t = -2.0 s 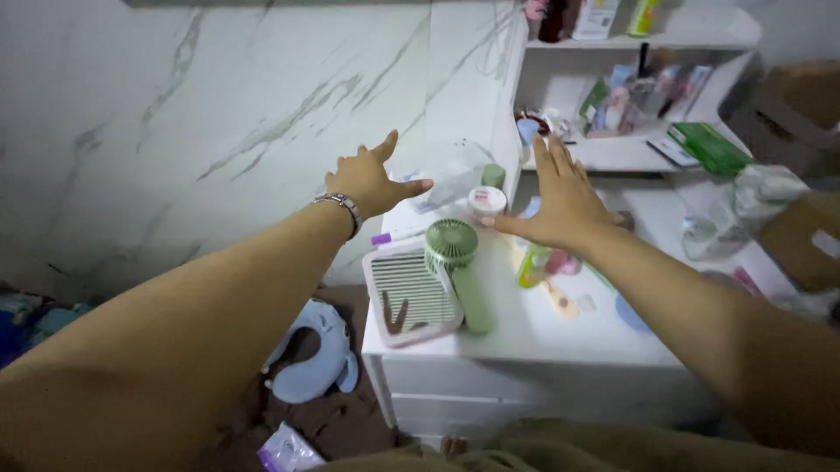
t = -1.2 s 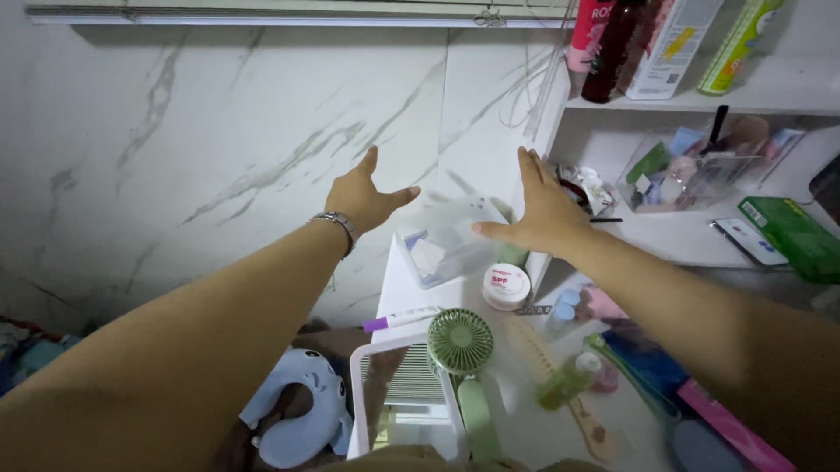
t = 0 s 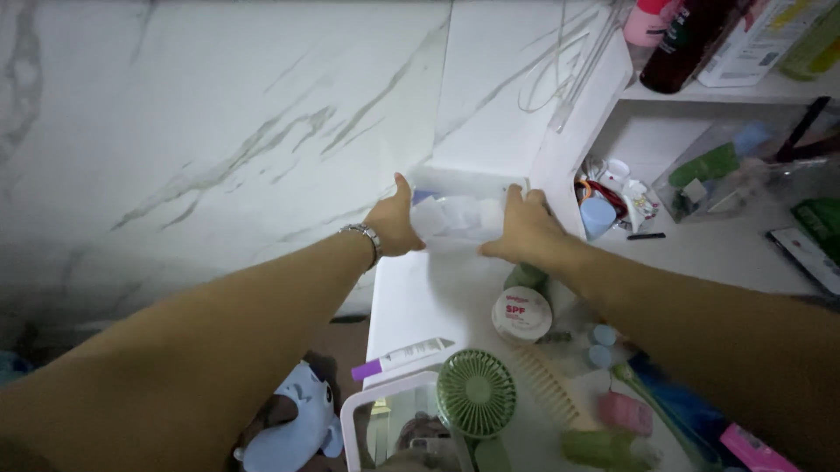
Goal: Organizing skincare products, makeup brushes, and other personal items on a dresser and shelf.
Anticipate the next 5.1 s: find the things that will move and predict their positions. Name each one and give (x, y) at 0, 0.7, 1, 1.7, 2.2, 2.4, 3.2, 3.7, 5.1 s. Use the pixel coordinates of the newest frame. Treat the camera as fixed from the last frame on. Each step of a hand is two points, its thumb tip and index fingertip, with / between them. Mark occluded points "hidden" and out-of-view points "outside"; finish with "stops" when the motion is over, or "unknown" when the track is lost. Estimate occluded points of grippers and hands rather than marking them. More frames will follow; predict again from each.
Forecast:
clear plastic box of cotton pads: (466, 210) (458, 219) (463, 219) (461, 239) stops
left hand: (424, 247)/(394, 171) (447, 231)/(394, 198) (446, 233)/(389, 198) (433, 378)/(410, 320) outside/(459, 403) outside outside outside outside
right hand: (480, 254)/(519, 189) (481, 240)/(475, 197) (491, 251)/(473, 216) (592, 278)/(605, 208) (777, 443)/outside outside outside outside unknown

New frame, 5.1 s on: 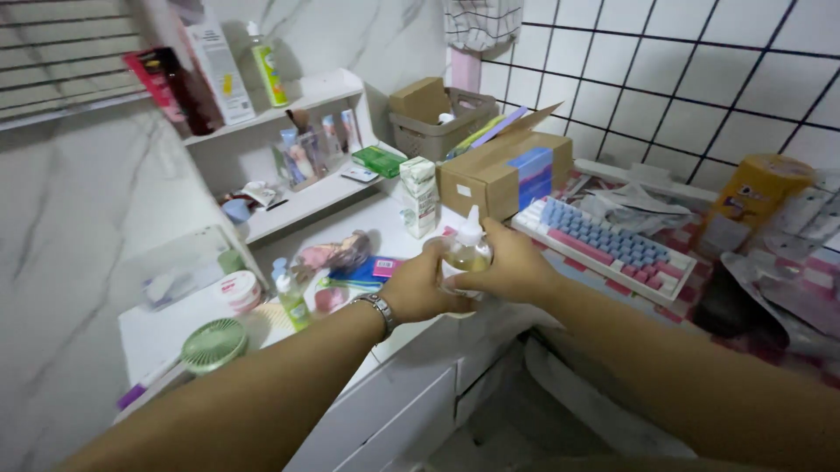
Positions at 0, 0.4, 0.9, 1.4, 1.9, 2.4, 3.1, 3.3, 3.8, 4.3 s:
yellow toner bottle with white nozzle: (465, 260) (421, 304) (244, 304) (150, 250) (144, 231) (171, 210) (197, 219) (192, 218) stops
left hand: (472, 310)/(449, 245) (440, 345)/(412, 295) (256, 332)/(216, 298) (157, 251)/(104, 236) (132, 238)/(106, 212) (121, 223)/(95, 205) (146, 289)/(119, 261) (153, 293)/(129, 269) (162, 296)/(133, 270) (166, 295)/(127, 262)
right hand: (450, 283)/(466, 233) (410, 333)/(429, 282) (250, 297)/(247, 254) (118, 236)/(134, 204) (126, 212)/(129, 192) (136, 195)/(158, 176) (166, 208)/(185, 184) (162, 203)/(177, 172) (167, 200)/(169, 161) (173, 198)/(134, 171)

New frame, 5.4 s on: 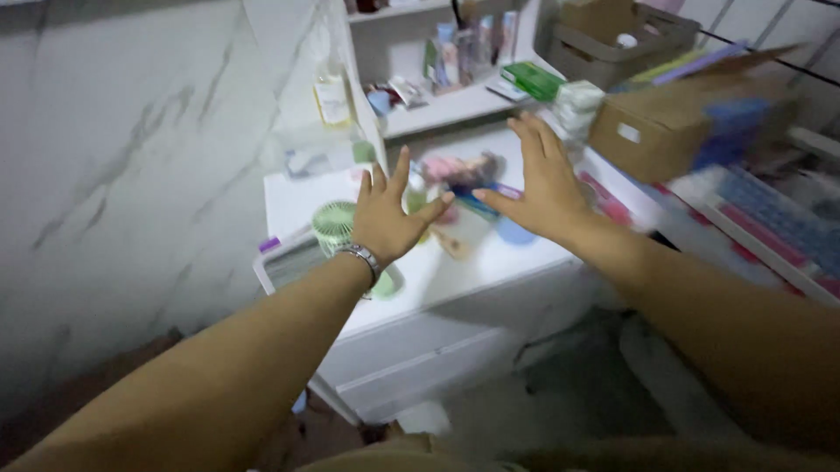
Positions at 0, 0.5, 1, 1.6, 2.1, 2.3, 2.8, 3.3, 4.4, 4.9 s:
clear green bottle with green cap: hidden outside outside outside outside outside outside outside (572, 437) (430, 251)
left hand: (451, 203)/(400, 146) (601, 422)/(528, 327) outside outside outside/(519, 452) outside/(524, 464) outside outside/(534, 457) (565, 447)/(524, 355) (429, 251)/(392, 187)
right hand: (480, 195)/(514, 119) (640, 430)/(701, 347) outside outside outside/(573, 459) outside/(563, 464) outside outside/(544, 454) (563, 448)/(569, 361) (431, 259)/(426, 143)

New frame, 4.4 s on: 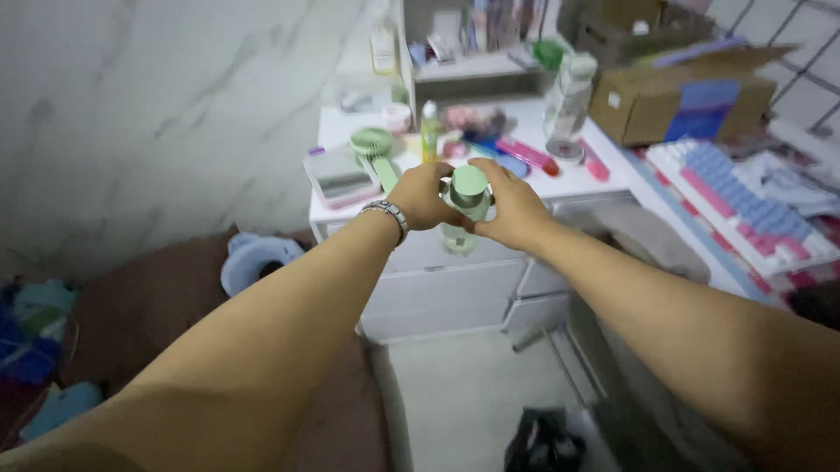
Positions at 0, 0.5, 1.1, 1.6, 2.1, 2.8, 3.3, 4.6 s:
clear green bottle with green cap: (465, 207) (398, 84) (362, 18) outside outside (350, 22) (352, 30) (351, 39)
left hand: (466, 229)/(456, 179) (399, 86)/(387, 53) (359, 7)/outside outside (339, 5)/outside (353, 25)/(340, 5) (355, 32)/(341, 12) (388, 105)/(369, 96)
right hand: (464, 227)/(472, 162) (401, 95)/(405, 16) (364, 22)/outside outside outside (338, 5)/outside (345, 10)/outside (386, 67)/(382, 61)

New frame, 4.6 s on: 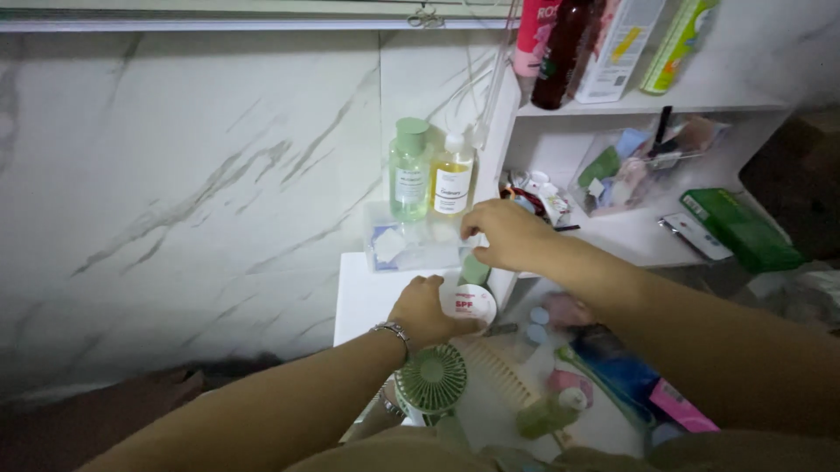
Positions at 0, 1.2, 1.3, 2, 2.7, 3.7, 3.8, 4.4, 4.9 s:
round white and pink SPF jar: (471, 308) (360, 290) (358, 289) (372, 288) (431, 281) (439, 279) stops
small green cylindrical stick: (475, 266) (470, 287) (469, 289) (469, 276) (473, 267) stops
pink-framed rectangular mirror: (381, 413) (381, 413) (381, 413) (381, 413) (381, 413) (381, 413) (381, 413) (370, 447) (367, 461)
green handheld fan: (433, 384) (433, 384) (433, 384) (433, 384) (433, 384) (433, 384) (433, 384) (433, 396) (471, 416)
left hand: (479, 329)/(436, 280) (380, 316)/(341, 284) (378, 317)/(338, 285) (390, 319)/(355, 278) (447, 312)/(416, 266) (328, 418)/(278, 391) (326, 433)/(276, 415) outside outside
right hand: (479, 254)/(470, 239) (476, 297)/(472, 266) (478, 298)/(475, 271) (486, 275)/(476, 256) (482, 240)/(486, 208) (537, 360)/(542, 326) (501, 406)/(502, 366) outside/(482, 468) outside

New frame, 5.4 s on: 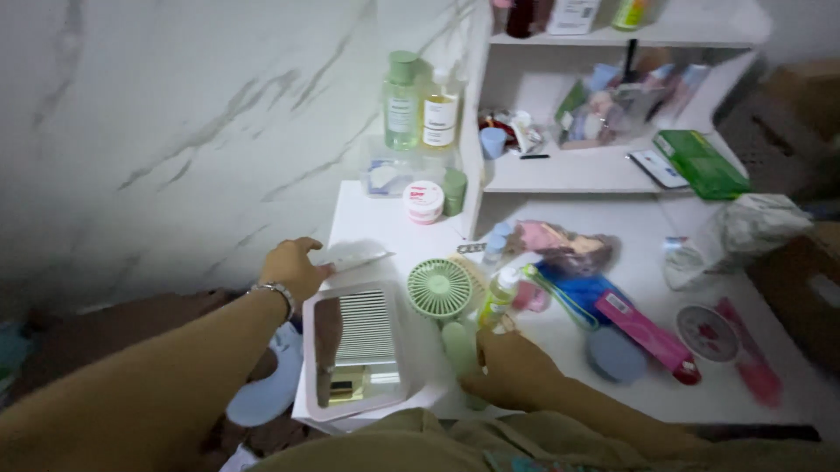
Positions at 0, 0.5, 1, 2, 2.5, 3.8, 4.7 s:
white sunscreen tube with purple cap: (352, 260) (361, 256) (461, 159) (547, 64) (554, 50) (568, 56) (567, 64)
clear acrylic makeup organizer: (604, 111) (604, 111) (604, 111) (618, 104) (631, 119) (630, 127) (624, 128)
pink makeup brush: hidden hidden hidden (644, 70) (662, 93) (663, 85) (673, 150)
left hand: (333, 270)/(317, 247) (351, 275)/(344, 259) (451, 184)/(447, 170) (551, 87)/(543, 88) (557, 68)/(553, 73) (614, 125)/(569, 81) (610, 126)/(570, 84)
right hand: (467, 383)/(487, 364) (499, 361)/(521, 354) (581, 239)/(574, 227) (636, 106)/(654, 86) (657, 124)/(679, 105) (664, 83)/(653, 67) (675, 120)/(685, 125)

